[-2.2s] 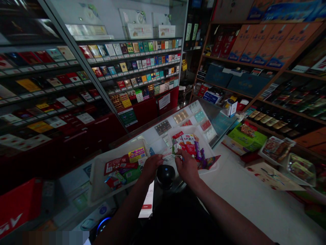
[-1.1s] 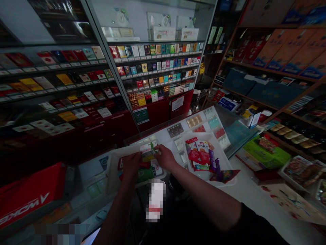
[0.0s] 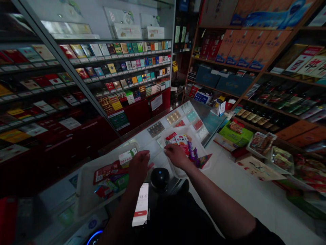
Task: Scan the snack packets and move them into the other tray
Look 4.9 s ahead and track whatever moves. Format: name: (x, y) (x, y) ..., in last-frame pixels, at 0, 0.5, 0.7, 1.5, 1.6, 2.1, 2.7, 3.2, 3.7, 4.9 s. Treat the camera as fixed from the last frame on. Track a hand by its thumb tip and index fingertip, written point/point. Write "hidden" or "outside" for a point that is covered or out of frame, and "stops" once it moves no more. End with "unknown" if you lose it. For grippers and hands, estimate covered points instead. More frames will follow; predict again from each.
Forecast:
red square snack packet: (205, 161) (203, 160) (203, 161) (200, 158) (200, 155) (180, 148) (160, 148) (160, 151) (160, 152) (165, 152)
left hand: (149, 154)/(150, 153) (181, 161)/(181, 160) (192, 167)/(193, 164) (198, 164)/(199, 160) (198, 164)/(198, 158) (179, 155)/(179, 155) (156, 153)/(156, 153) (156, 157)/(156, 159) (156, 156)/(156, 159) (158, 159)/(159, 163)
right hand: (166, 152)/(164, 150) (212, 154)/(209, 151) (216, 158)/(210, 152) (207, 150)/(206, 153) (207, 147)/(206, 150) (186, 144)/(185, 146) (166, 155)/(170, 156) (167, 158)/(168, 158) (167, 159)/(168, 160) (170, 158)/(172, 159)

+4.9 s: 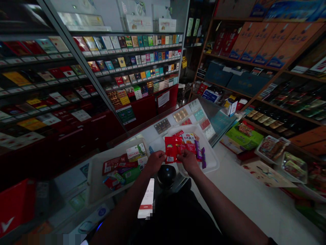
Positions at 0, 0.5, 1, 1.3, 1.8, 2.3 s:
red square snack packet: (173, 149) (171, 149) (150, 147) (130, 157) (113, 175) (108, 174)
left hand: (166, 156)/(166, 160) (165, 153)/(165, 156) (141, 152)/(141, 154) (121, 161)/(122, 162) (100, 176)/(101, 178) (137, 157)/(136, 158)
right hand: (178, 156)/(180, 157) (176, 156)/(179, 157) (156, 156)/(154, 152) (137, 165)/(134, 161) (118, 179)/(117, 181) (154, 158)/(152, 155)

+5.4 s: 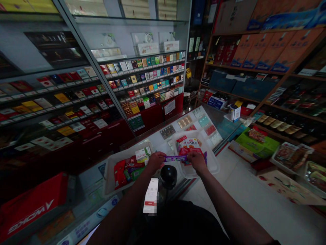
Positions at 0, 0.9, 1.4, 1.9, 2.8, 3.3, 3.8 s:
long purple snack stick: (176, 159) (159, 157) (140, 170) (142, 172) stops
left hand: (165, 159)/(167, 157) (148, 156)/(149, 155) unknown

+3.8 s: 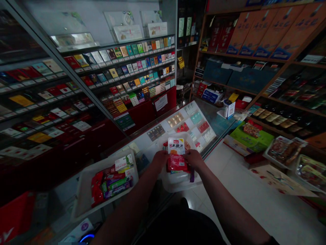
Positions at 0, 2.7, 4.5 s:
red and white spicy snack packet: (177, 154) (98, 183) (112, 177)
red and white spicy snack packet: hidden (166, 160) (177, 152)
left hand: (170, 157)/(170, 158) (110, 174)/(112, 173) (168, 151)/(169, 153)
right hand: (184, 157)/(186, 158) (120, 173)/(121, 172) (181, 153)/(183, 154)

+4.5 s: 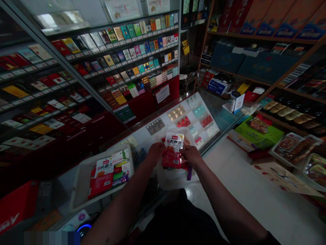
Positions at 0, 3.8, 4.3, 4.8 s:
red and white spicy snack packet: (174, 150) (101, 176) stops
small black and yellow snack packet: hidden (173, 163) (175, 160) (171, 156)
right hand: (178, 151)/(180, 152) (179, 159)/(179, 160) (180, 161)/(178, 160) (177, 156)/(175, 155)

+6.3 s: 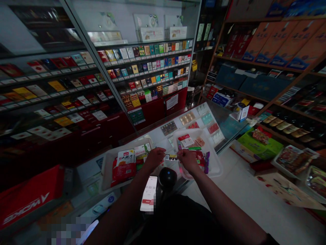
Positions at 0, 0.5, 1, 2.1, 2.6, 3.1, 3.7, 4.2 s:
small black and yellow snack packet: (172, 157) (149, 160) (138, 168) (140, 164) stops
dark red oblong snack packet: (199, 159) (199, 159) (199, 159) (192, 157) (189, 157) (190, 157) (181, 154) (176, 158)
left hand: (165, 155)/(166, 152) (140, 161)/(141, 158) (129, 166)/(129, 166) unknown
right hand: (179, 156)/(177, 156) (153, 160)/(153, 158) (141, 166)/(142, 166) (199, 152)/(199, 153) (202, 153)/(203, 154) (202, 154)/(202, 154) (196, 150)/(195, 149) (189, 153)/(189, 153)

